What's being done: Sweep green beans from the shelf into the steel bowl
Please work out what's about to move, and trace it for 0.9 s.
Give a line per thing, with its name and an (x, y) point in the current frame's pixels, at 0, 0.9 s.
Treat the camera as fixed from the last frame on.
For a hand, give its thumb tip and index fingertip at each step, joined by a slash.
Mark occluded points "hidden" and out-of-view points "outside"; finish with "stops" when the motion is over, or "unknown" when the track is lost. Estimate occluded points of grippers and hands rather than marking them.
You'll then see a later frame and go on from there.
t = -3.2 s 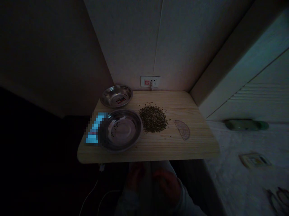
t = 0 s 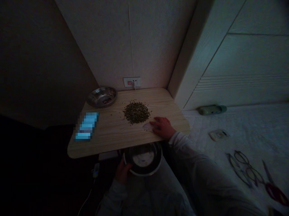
clear plastic protractor: (150, 127) (138, 140)
right hand: (152, 130)/(149, 123) (141, 146)/(136, 136)

